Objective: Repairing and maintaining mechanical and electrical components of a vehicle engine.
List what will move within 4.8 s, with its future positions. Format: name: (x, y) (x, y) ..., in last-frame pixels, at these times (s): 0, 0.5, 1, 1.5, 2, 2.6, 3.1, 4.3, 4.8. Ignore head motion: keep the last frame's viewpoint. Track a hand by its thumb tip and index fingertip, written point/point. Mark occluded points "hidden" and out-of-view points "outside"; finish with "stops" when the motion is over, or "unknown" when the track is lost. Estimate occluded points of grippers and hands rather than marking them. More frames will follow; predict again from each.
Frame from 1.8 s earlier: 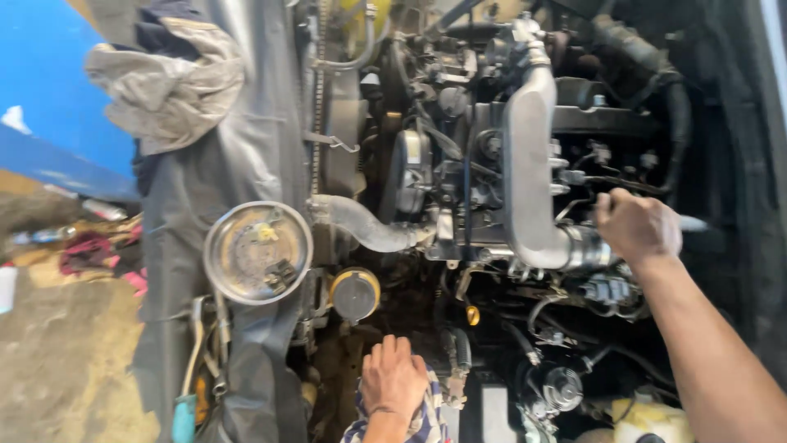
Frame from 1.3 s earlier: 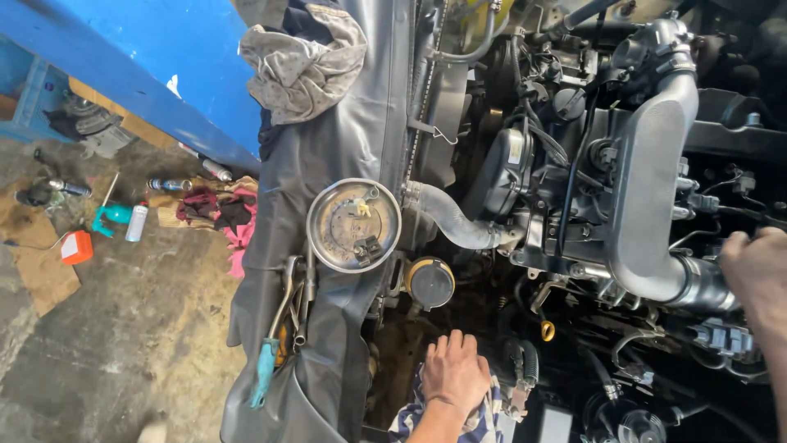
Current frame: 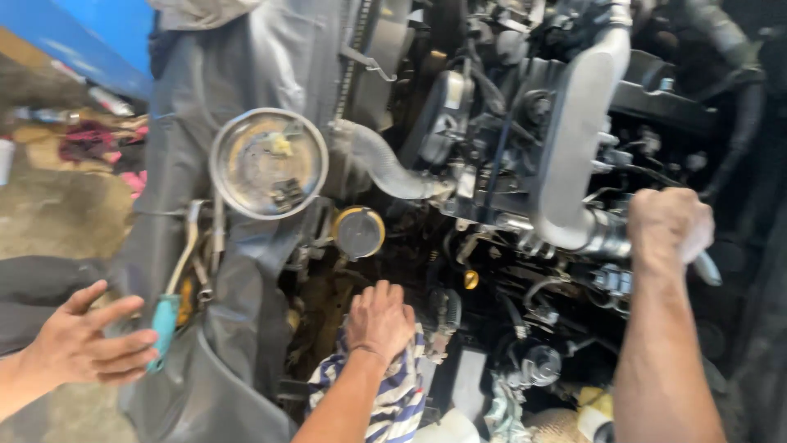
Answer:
small ratchet with grey-green handle: (697, 256) (709, 230) (690, 235) (693, 197) (672, 261) (686, 246) (692, 192) (689, 247) (691, 252)
right hand: (654, 194)/(662, 209) (631, 184)/(647, 195) (616, 188)/(624, 200) (606, 193)/(618, 200) (627, 190)/(630, 201) (608, 193)/(618, 196) (597, 199)/(605, 198) (618, 190)/(629, 201) (617, 191)/(628, 200)

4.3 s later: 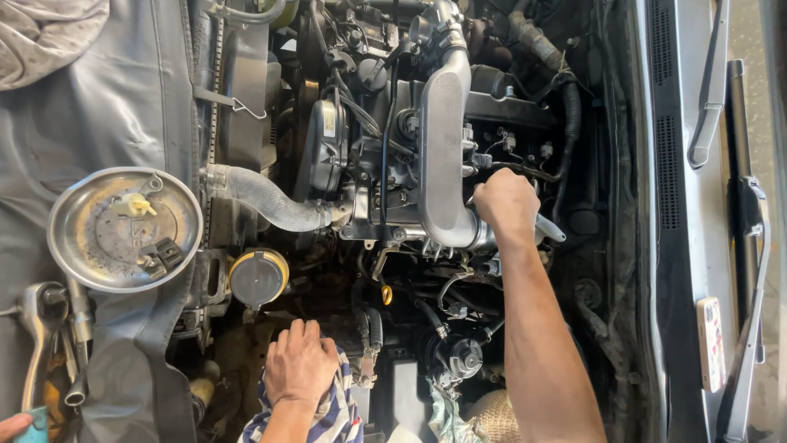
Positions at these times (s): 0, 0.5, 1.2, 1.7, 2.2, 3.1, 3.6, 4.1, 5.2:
small ratchet with grey-green handle: (539, 223) (541, 226) (542, 215) (543, 215) (486, 301) (323, 395) (325, 380) (327, 387) (333, 386)
left hand: (323, 340)/(313, 336) (322, 339)/(313, 336) (322, 340)/(313, 336) (322, 338)/(312, 336) (322, 343)/(312, 338) (313, 362)/(315, 345) (326, 345)/(309, 338) (326, 348)/(309, 340) (314, 350)/(310, 333)
right hand: (479, 186)/(490, 193) (479, 187)/(489, 193) (481, 188)/(486, 189) (474, 190)/(484, 191) (459, 270)/(458, 244) (319, 363)/(332, 352) (406, 208)/(380, 210) (394, 210)/(387, 211) (393, 211)/(386, 206)

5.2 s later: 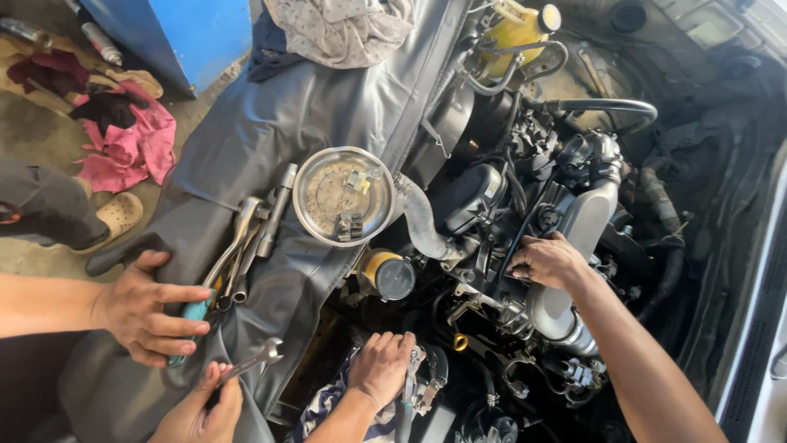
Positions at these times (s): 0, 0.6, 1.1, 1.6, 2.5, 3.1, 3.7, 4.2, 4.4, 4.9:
small ratchet with grey-green handle: (408, 391) (407, 390) (405, 390) (405, 390) (402, 419) (405, 387) stops
silver combination wrench: (241, 367) (241, 367) (241, 367) (241, 367) (241, 367) (458, 301) (545, 265) (531, 261) (533, 258) (536, 282)
right hand: (515, 277)/(508, 269) (517, 275)/(508, 268) (513, 276)/(508, 267) (516, 279)/(509, 271) (389, 314)/(382, 304) (487, 297)/(467, 294) (560, 252)/(553, 256) (537, 250)/(541, 251) (537, 245)/(544, 247) (543, 271)/(549, 274)

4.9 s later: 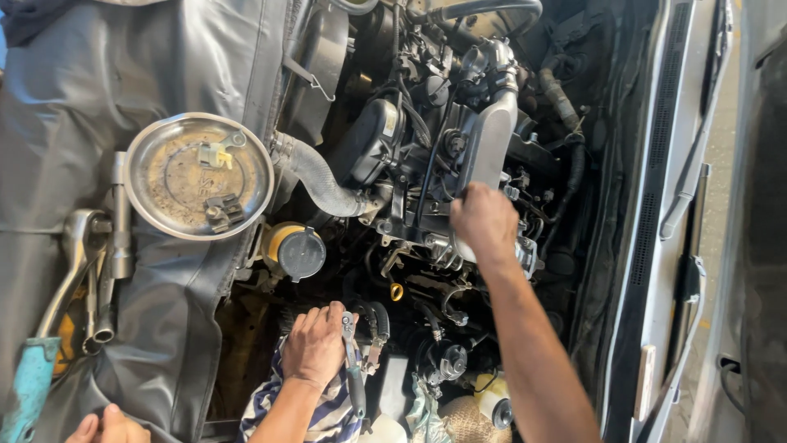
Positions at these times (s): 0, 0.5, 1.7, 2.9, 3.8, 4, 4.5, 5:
silver combination wrench: (455, 214) (434, 226) (452, 194) (455, 185) (462, 199) (459, 189) (449, 221) (467, 197)
right hand: (458, 201)/(465, 203) (433, 240)/(438, 230) (461, 179)/(466, 177) (460, 157)/(463, 166) (471, 179)/(470, 185) (464, 162)/(469, 169) (443, 239)/(447, 230) (471, 178)/(471, 180)

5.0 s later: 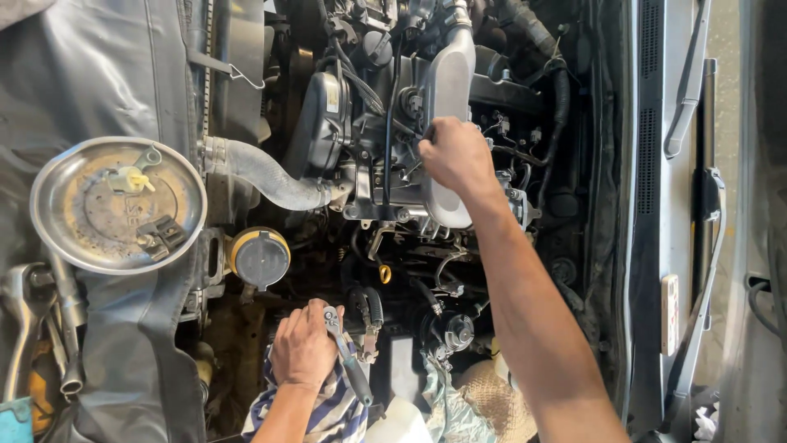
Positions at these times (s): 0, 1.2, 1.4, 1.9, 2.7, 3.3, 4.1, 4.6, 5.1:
small ratchet with grey-green handle: (346, 354) (106, 273) (115, 248) (114, 249) (111, 240) stops
silver combination wrench: (419, 166) (417, 188) (431, 165) (410, 169) (407, 189) (404, 159) (415, 183) (411, 194) (408, 169)
left hand: (339, 309)/(322, 312) (58, 228)/(27, 220) (58, 213)/(51, 194) (87, 213)/(86, 183) (393, 173)/(377, 156) (395, 172)/(377, 157) (397, 171)/(372, 158) (398, 174)/(372, 156) (395, 168)/(374, 157)
right hand: (427, 142)/(429, 144) (430, 187)/(428, 186) (437, 150)/(436, 157) (413, 138)/(425, 133) (403, 192)/(403, 180) (408, 118)/(422, 111) (421, 188)/(430, 196) (411, 202)/(417, 219) (421, 137)/(428, 140)

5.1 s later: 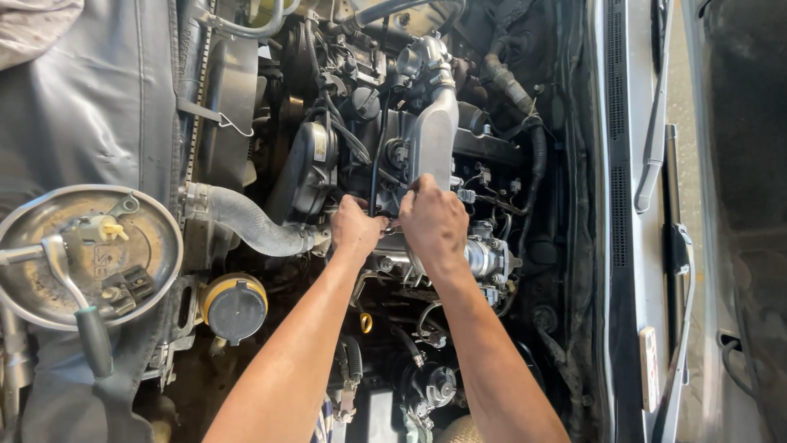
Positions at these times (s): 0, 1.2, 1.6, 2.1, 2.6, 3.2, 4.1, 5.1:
silver combination wrench: (398, 223) (407, 230) (403, 211) (402, 201) (405, 187) (397, 202) (404, 214) (407, 216)
left hand: (386, 217)/(365, 205) (388, 221)/(365, 205) (388, 220)/(366, 204) (388, 219)/(367, 200) (393, 223)/(371, 202) (389, 222)/(372, 201) (394, 225)/(372, 188) (395, 234)/(395, 216)
right hand: (412, 192)/(418, 194) (424, 223)/(418, 239) (426, 148)/(421, 170) (403, 126)/(399, 151) (402, 111)/(397, 126) (393, 116)/(389, 150) (416, 170)/(419, 195) (421, 176)/(421, 202)

